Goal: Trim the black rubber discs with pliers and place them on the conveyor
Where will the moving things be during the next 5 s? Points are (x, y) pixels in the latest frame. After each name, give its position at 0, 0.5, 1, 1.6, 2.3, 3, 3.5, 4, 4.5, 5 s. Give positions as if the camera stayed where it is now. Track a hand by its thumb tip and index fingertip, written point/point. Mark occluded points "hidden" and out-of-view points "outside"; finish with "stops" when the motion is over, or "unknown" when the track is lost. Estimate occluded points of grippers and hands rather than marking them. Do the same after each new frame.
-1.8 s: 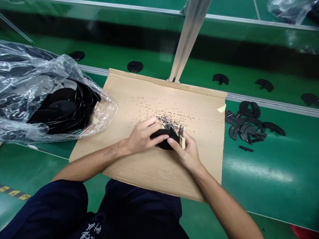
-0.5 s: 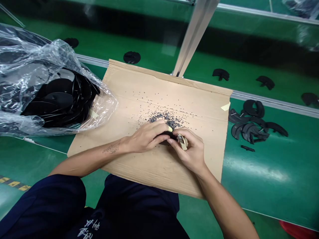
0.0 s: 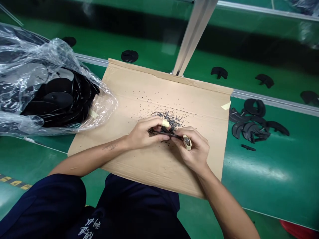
yellow-handled cutting pliers: (187, 141) (182, 141) (181, 143) (180, 134) (178, 135) (181, 135) (179, 132) (169, 145) (180, 135) (178, 135)
black rubber disc: (165, 133) (166, 135) (163, 136) (161, 128) (162, 132) (163, 129) (159, 122) (163, 129) (163, 132) (164, 136)
left hand: (171, 137)/(171, 128) (169, 139)/(170, 130) (170, 140)/(167, 134) (166, 129)/(167, 122) (167, 134)/(168, 127) (167, 133)/(169, 125) (164, 123)/(163, 116) (159, 123)/(164, 124) (161, 126)/(169, 125) (163, 130)/(170, 128)
right hand: (172, 135)/(175, 135) (172, 136)/(171, 135) (168, 138)/(168, 138) (170, 136)/(173, 120) (172, 136)/(172, 122) (173, 134)/(173, 125) (173, 134)/(173, 125) (167, 140)/(168, 132) (179, 132)/(178, 123) (178, 133)/(176, 123)

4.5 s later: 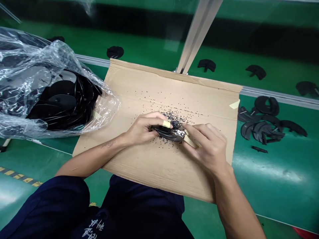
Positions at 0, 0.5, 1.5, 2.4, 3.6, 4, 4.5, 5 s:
yellow-handled cutting pliers: (184, 137) (182, 138) (187, 131) (181, 135) (199, 128) (198, 130) (191, 136) (187, 135)
black rubber disc: (166, 133) (168, 137) (161, 99) (142, 57) stops
black rubber disc: hidden hidden hidden hidden (90, 82) (175, 123) (171, 134) (168, 136)
black crescent-shaped rubber piece: (206, 64) (206, 64) (206, 64) (210, 62) (179, 131) (180, 139) (176, 143) (171, 142)
left hand: (164, 128)/(172, 127) (166, 132)/(173, 130) (161, 90)/(168, 93) (223, 74)/(210, 72) (88, 82)/(86, 83) (165, 126)/(170, 130) (173, 136)/(176, 126) (172, 130)/(167, 124)
right hand: (184, 134)/(182, 125) (182, 135)/(180, 125) (187, 131)/(186, 122) (180, 137)/(182, 128) (184, 126)/(187, 125) (185, 130)/(186, 130) (179, 134)/(179, 133) (176, 136)/(176, 133)

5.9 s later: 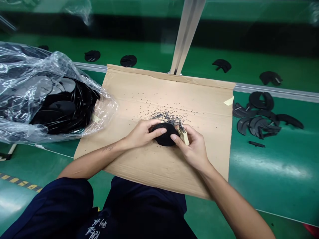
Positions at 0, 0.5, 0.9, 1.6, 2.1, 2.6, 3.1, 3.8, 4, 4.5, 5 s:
yellow-handled cutting pliers: (183, 135) (181, 137) (182, 141) (180, 142) (179, 134) (178, 136) (175, 133) (182, 144) (180, 134) (178, 136) (177, 137)
black crescent-shaped rubber piece: (166, 138) (166, 134) (165, 137) (165, 139) (161, 131) (163, 136) (160, 133) (165, 133) (165, 137) stops
left hand: (166, 128)/(165, 127) (167, 136)/(167, 129) (167, 140)/(170, 127) (166, 140)/(166, 132) (163, 133)/(166, 125) (164, 137)/(168, 130) (163, 132)/(167, 128) (157, 128)/(164, 128) (157, 131)/(165, 129) (159, 132)/(166, 130) (160, 133)/(165, 131)
right hand: (170, 133)/(174, 132) (170, 134)/(172, 131) (171, 136)/(170, 135) (168, 138)/(168, 137) (176, 131)/(173, 127) (179, 131)/(176, 130) (177, 131)/(173, 125) (175, 137)/(172, 135) (182, 129)/(176, 126) (181, 131)/(174, 126) (183, 130)/(174, 128)

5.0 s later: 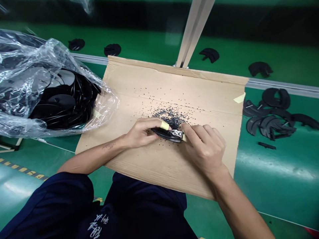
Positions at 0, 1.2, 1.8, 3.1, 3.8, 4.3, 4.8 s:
yellow-handled cutting pliers: (182, 136) (183, 131) (182, 133) hidden (201, 128) (199, 128) (192, 133)
black rubber disc: (166, 135) (159, 53) (143, 53) stops
black rubber disc: hidden hidden hidden (75, 80) (173, 123) (177, 132) (171, 135)
black crescent-shaped rubber piece: (167, 136) (160, 54) (143, 53) stops
black crescent-shaped rubber piece: (209, 54) (209, 54) (215, 53) hidden (180, 135) (180, 138) (174, 140)
left hand: (164, 131)/(169, 130) (161, 45)/(160, 43) (219, 67)/(218, 63) (78, 89)/(85, 90) (164, 134)/(167, 133) (164, 134)/(167, 135) (169, 134)/(174, 124)

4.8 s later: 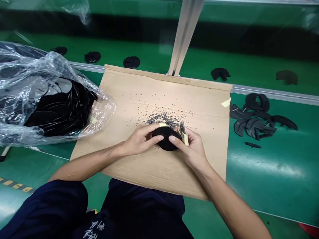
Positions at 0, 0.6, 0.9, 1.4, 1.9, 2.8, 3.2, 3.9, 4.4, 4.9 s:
yellow-handled cutting pliers: (184, 135) (181, 140) (178, 143) (175, 146) (176, 144) (172, 140) (172, 141) (175, 135) (178, 138) (177, 139)
black rubber disc: (165, 137) (163, 138) (159, 135) (158, 141) (157, 138) (154, 137) (154, 139) (153, 130) (156, 128) (158, 132)
black crescent-shaped rubber piece: (168, 142) (164, 139) (160, 137) (158, 141) (157, 139) (153, 137) (154, 139) (153, 131) (156, 128) (158, 132)
left hand: (163, 137)/(168, 127) (162, 138)/(164, 134) (164, 142)/(164, 128) (163, 144)/(163, 136) (163, 145)/(166, 134) (160, 142)/(163, 135) (160, 143)/(162, 138) (159, 133)/(158, 127) (156, 130)/(157, 121) (155, 133)/(155, 129)
right hand: (167, 136)/(173, 135) (169, 136)/(169, 133) (168, 139)/(166, 138) (166, 141)/(163, 141) (165, 141)/(164, 141) (169, 137)/(166, 132) (172, 136)/(167, 131) (167, 135)/(170, 124) (165, 141)/(167, 127) (166, 140)/(167, 128)

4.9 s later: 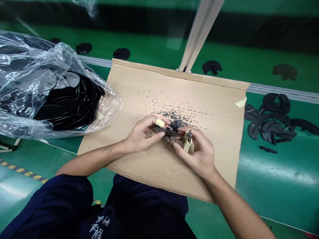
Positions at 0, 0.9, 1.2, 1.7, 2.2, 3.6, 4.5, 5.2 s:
yellow-handled cutting pliers: (188, 141) (193, 132) (184, 136) (184, 137) (182, 137) (193, 131) (196, 134) (209, 127)
black rubber disc: (167, 132) (166, 131) (167, 132) (167, 135) (167, 137) (152, 53) stops
black crescent-shaped rubber piece: (168, 133) (167, 133) (168, 133) (167, 137) (167, 139) (153, 54) (150, 53) (150, 53)
black crescent-shaped rubber piece: (212, 67) (212, 67) (212, 67) (212, 67) (212, 67) (212, 67) (203, 64) (184, 123)
left hand: (164, 133)/(165, 129) (164, 130)/(169, 125) (162, 129)/(170, 125) (164, 132)/(171, 128) (164, 134)/(171, 130) (150, 20)/(148, 52) (207, 57)/(203, 57) (175, 116)/(176, 110)
right hand: (175, 141)/(178, 129) (183, 133)/(191, 118) (181, 136)/(181, 121) (183, 136)/(181, 124) (182, 137)/(178, 125) (193, 129)/(194, 121) (195, 135)/(197, 122) (194, 132)/(192, 116)

